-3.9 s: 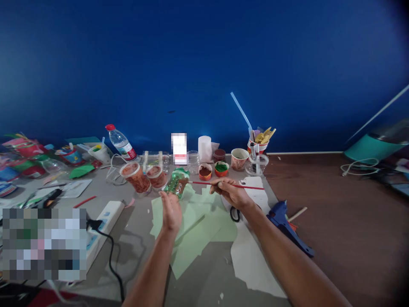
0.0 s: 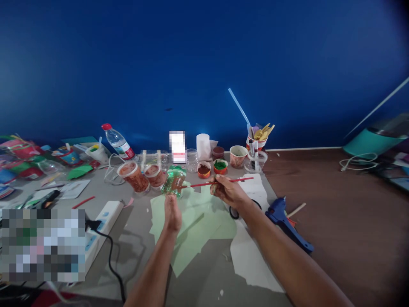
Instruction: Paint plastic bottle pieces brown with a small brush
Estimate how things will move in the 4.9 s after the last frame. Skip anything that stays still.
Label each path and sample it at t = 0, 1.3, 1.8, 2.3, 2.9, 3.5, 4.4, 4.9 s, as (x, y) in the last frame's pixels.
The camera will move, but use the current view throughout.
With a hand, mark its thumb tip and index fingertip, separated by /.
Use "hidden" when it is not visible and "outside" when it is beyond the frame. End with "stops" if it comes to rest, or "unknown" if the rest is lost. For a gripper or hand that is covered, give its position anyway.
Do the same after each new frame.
left hand: (169, 194)/(178, 199) (170, 193)/(178, 199) (174, 194)/(178, 204) (182, 197)/(190, 190) (187, 197)/(190, 183) (189, 198)/(190, 182) (193, 198)/(188, 182) (196, 197)/(188, 189)
right hand: (217, 175)/(212, 181) (219, 173)/(214, 180) (222, 170)/(218, 176) (219, 172)/(214, 179) (218, 174)/(213, 181) (219, 173)/(214, 180) (221, 171)/(217, 178) (222, 170)/(219, 177)

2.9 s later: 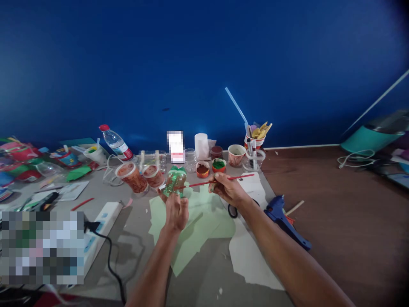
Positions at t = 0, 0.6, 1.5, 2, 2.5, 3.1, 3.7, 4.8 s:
green plastic bottle piece: (175, 182) (177, 182) (178, 183) (180, 183) (182, 183) (186, 184) (188, 186) (178, 183)
red paintbrush: (218, 181) (218, 181) (219, 178) (220, 177) (223, 177) (224, 176) (227, 177) (222, 175)
left hand: (185, 197)/(189, 183) (187, 198)/(189, 182) (192, 198)/(187, 182) (194, 197)/(187, 189) (197, 198)/(189, 200) (200, 200)/(191, 204) (205, 203)/(195, 200) (191, 195)/(187, 197)
right hand: (216, 173)/(211, 180) (217, 172)/(212, 180) (219, 171)/(215, 178) (220, 169)/(217, 176) (219, 170)/(216, 177) (219, 169)/(217, 177) (219, 170)/(217, 178) (221, 168)/(218, 174)

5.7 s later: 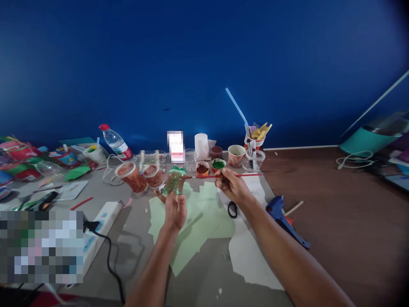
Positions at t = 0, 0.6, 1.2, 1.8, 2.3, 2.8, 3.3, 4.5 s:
right hand: (223, 168)/(218, 175) (217, 180)/(212, 180) (217, 178)/(213, 180) (214, 186)/(212, 184) (213, 182)/(209, 181) (214, 185)/(210, 183) (219, 181)/(215, 179) (218, 184)/(215, 183)

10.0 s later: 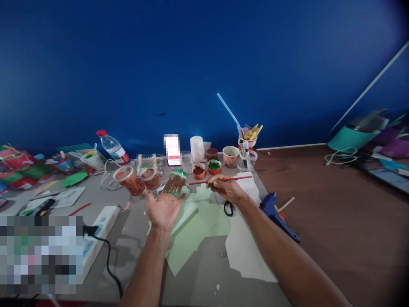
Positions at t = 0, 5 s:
left hand: (145, 188)/(168, 176) (173, 191)/(181, 198)

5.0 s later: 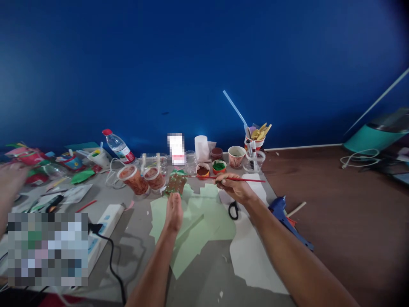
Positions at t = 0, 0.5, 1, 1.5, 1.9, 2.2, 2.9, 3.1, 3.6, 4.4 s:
green plastic bottle piece: (176, 183) (177, 184) (177, 184) (181, 183) (180, 185) (180, 187) (197, 192) (200, 192) (204, 194) (208, 189)
left hand: (176, 192)/(184, 199) (173, 193)/(182, 198) (169, 192)/(183, 190) (189, 195)/(193, 189) (190, 195)/(190, 184) (192, 196)/(189, 182) (206, 224)/(209, 193) (208, 226)/(211, 194) (214, 227)/(215, 193) (201, 221)/(206, 198)
right hand: (222, 181)/(219, 180) (222, 181)/(219, 179) (221, 183)/(218, 180) (219, 182)/(215, 179) (219, 182)/(216, 181) (221, 181)/(218, 180) (219, 173)/(210, 172) (217, 176)/(206, 173) (215, 181)/(205, 177) (220, 178)/(211, 173)

